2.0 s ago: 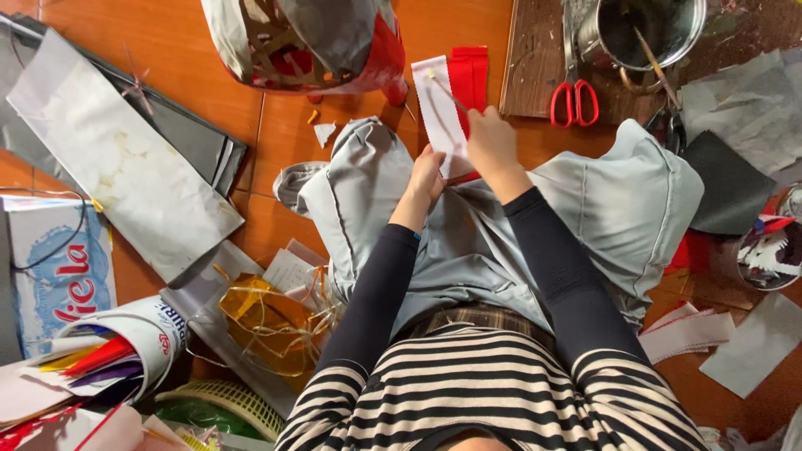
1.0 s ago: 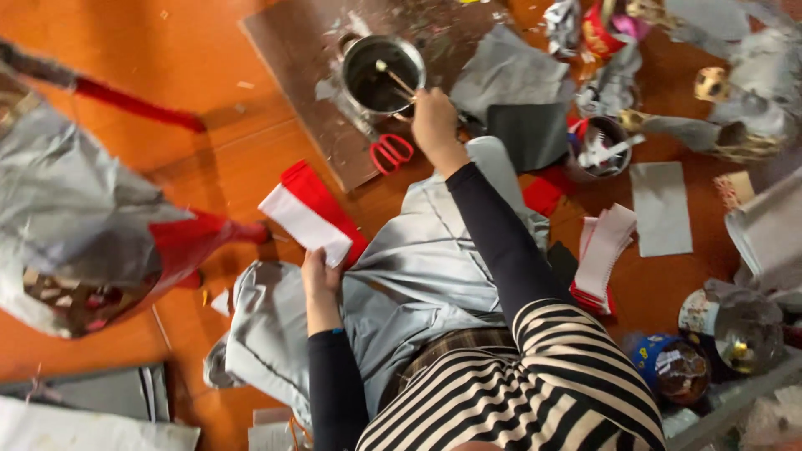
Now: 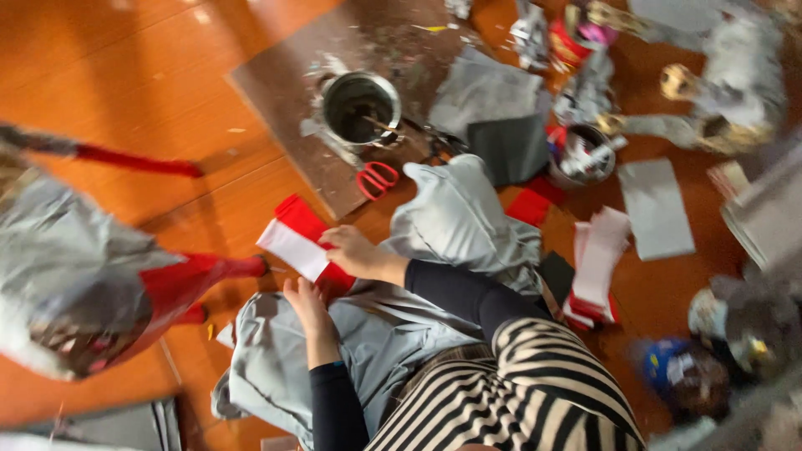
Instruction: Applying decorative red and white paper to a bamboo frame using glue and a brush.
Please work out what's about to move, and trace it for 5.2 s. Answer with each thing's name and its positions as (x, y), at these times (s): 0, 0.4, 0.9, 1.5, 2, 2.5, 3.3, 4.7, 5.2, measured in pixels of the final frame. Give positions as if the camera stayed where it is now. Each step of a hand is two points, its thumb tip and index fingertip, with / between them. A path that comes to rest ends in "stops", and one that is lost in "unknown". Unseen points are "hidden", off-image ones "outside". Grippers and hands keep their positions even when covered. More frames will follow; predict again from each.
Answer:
red paper strip with white back: (293, 249) (191, 283) outside outside outside outside (32, 302) (110, 278) (102, 280)
stack of red paper strips: (313, 236) (290, 197) stops
left hand: (303, 273)/(300, 272) (276, 256)/(271, 248) (169, 357)/(155, 361) outside/(10, 335) outside/(6, 308) outside/(16, 299) (30, 295)/(37, 265) (174, 274)/(164, 269) (181, 255)/(183, 247)
right hand: (329, 262)/(328, 261) (305, 238)/(288, 198) (252, 234)/(248, 232) (117, 216)/(112, 218) (119, 202)/(104, 198) (111, 195)/(119, 199) (128, 187)/(113, 160) (197, 240)/(174, 198) (199, 233)/(192, 179)

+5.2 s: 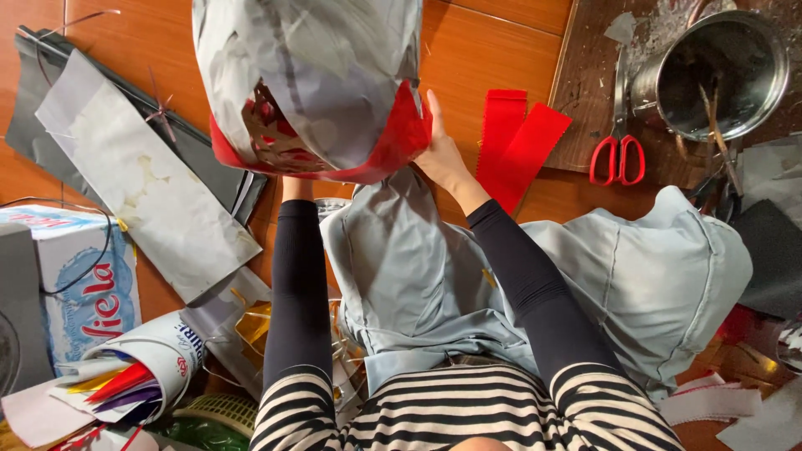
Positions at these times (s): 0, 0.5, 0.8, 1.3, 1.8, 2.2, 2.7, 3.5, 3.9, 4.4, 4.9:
red paper strip with white back: (345, 173) (354, 186) (316, 189) stops
thin wooden glue brush: (707, 108) (707, 108) (707, 108) (707, 108) (707, 108) (707, 108) (707, 108) hidden hidden hidden (669, 171)
stack of red paper strips: (516, 148) (516, 148) (516, 148) (465, 166) (470, 185) (464, 184) (465, 203) (473, 230) (479, 207) (482, 233) (482, 233)
red paper strip with white back: hidden hidden hidden hidden hidden hidden hidden (478, 205) (509, 198) (487, 166) (481, 174)
left hand: (366, 140)/(370, 130) (348, 149)/(345, 141) (366, 201)/(366, 184) (463, 189)/(444, 172) (462, 207)/(451, 185) (454, 200)/(439, 183) (465, 219)/(466, 198) (458, 219)/(466, 204) (472, 229)/(466, 205) (457, 214)/(461, 203) (455, 213)/(455, 204)
right hand: (403, 143)/(438, 88) (411, 177)/(429, 127) (482, 186)/(486, 179) (472, 194)/(475, 187) (474, 203)/(474, 190) (484, 200)/(482, 187) (488, 228)/(491, 199) (501, 221)/(504, 203) (504, 192)/(512, 183) (571, 188)/(572, 188) (681, 176)/(684, 176)

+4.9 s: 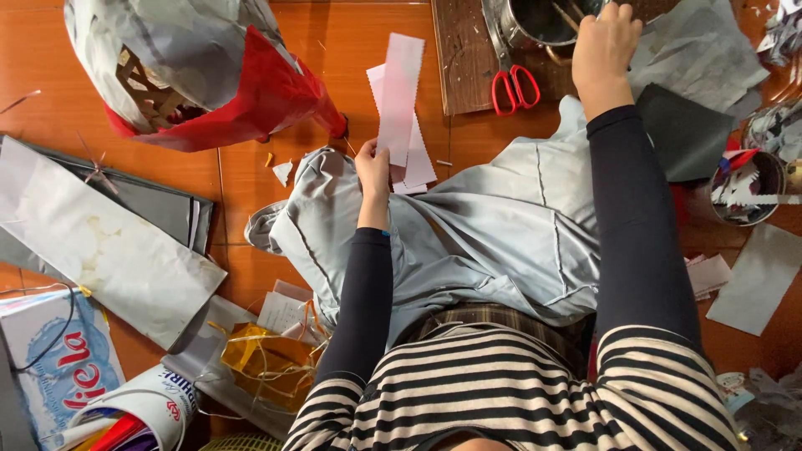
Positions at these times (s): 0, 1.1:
thin wooden glue brush: (568, 18) (518, 31)
right hand: (591, 28)/(594, 28) (529, 68)/(509, 84)

